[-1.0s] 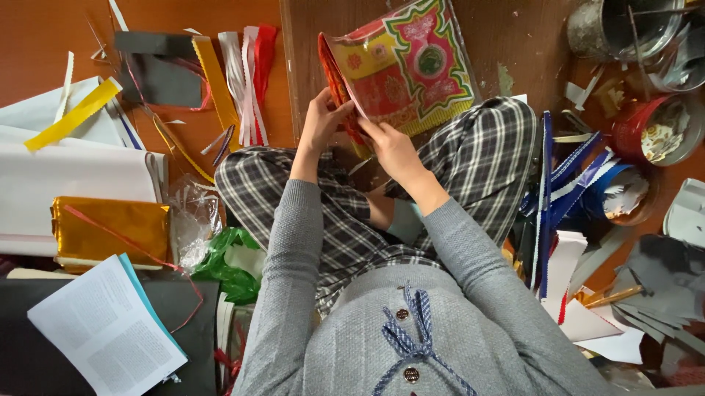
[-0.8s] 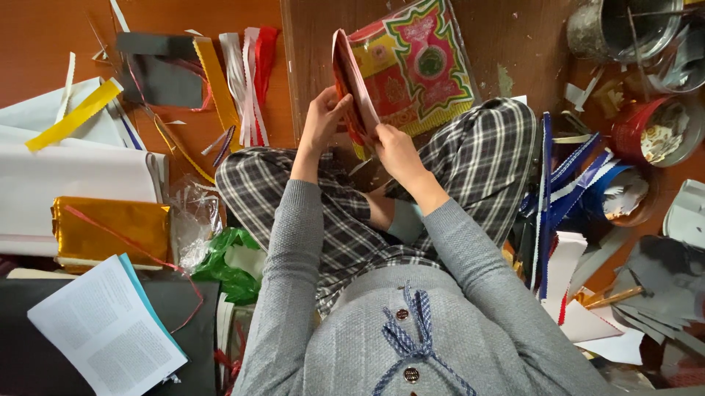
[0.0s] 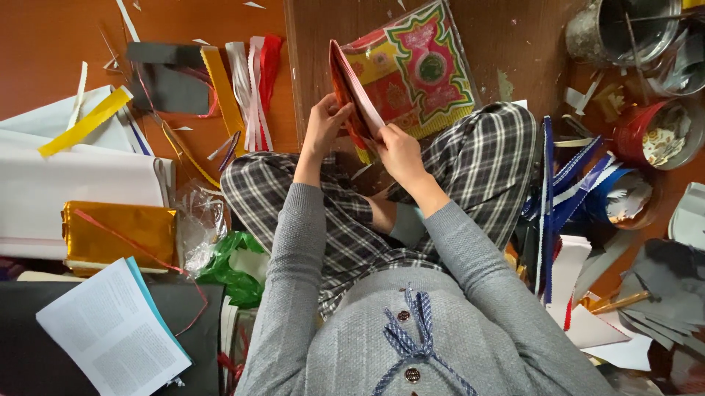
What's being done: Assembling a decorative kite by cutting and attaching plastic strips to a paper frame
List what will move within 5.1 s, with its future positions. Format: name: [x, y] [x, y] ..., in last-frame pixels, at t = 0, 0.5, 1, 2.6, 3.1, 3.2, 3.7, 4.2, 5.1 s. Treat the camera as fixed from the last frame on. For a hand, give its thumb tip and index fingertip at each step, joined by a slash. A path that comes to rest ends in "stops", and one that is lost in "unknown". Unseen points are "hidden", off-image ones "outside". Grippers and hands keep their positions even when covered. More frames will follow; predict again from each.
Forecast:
clear plastic packet of colorful decorative papers: [404, 77] [396, 78] [393, 90] [389, 93] [387, 100] [387, 101] [388, 104] [385, 99] [394, 101]
stack of red decorative papers with yellow fringe: hidden hidden hidden outside outside outside [504, 31] stops
left hand: [356, 103]/[351, 95] [331, 112]/[314, 87] [362, 131]/[360, 121] [293, 109]/[320, 104] [355, 130]/[342, 124] [358, 132]/[348, 128] [335, 127]/[327, 122] [335, 111]/[334, 105] [352, 125]/[344, 112]
right hand: [376, 144]/[380, 142] [374, 141]/[379, 138] [343, 164]/[347, 165] outside [460, 51]/[465, 18] [447, 57]/[454, 28] outside [334, 331]/[341, 316] [366, 151]/[365, 150]

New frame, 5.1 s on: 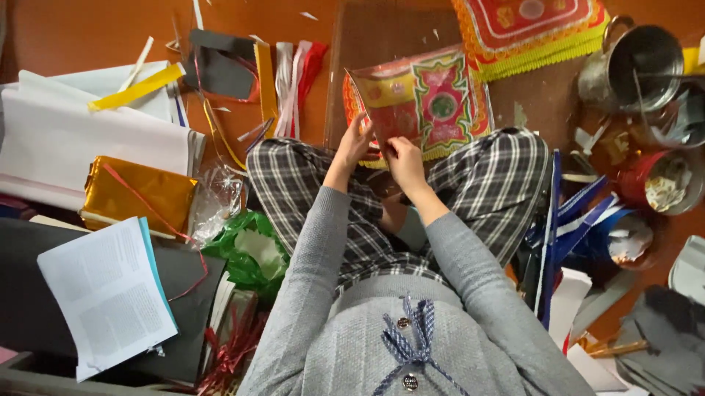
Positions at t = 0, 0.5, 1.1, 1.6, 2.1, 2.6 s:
right hand: [384, 147]/[383, 146] [383, 148]/[387, 144] [382, 146]/[385, 144] [381, 144]/[377, 123] [381, 148]/[389, 147] [378, 142]/[376, 131]

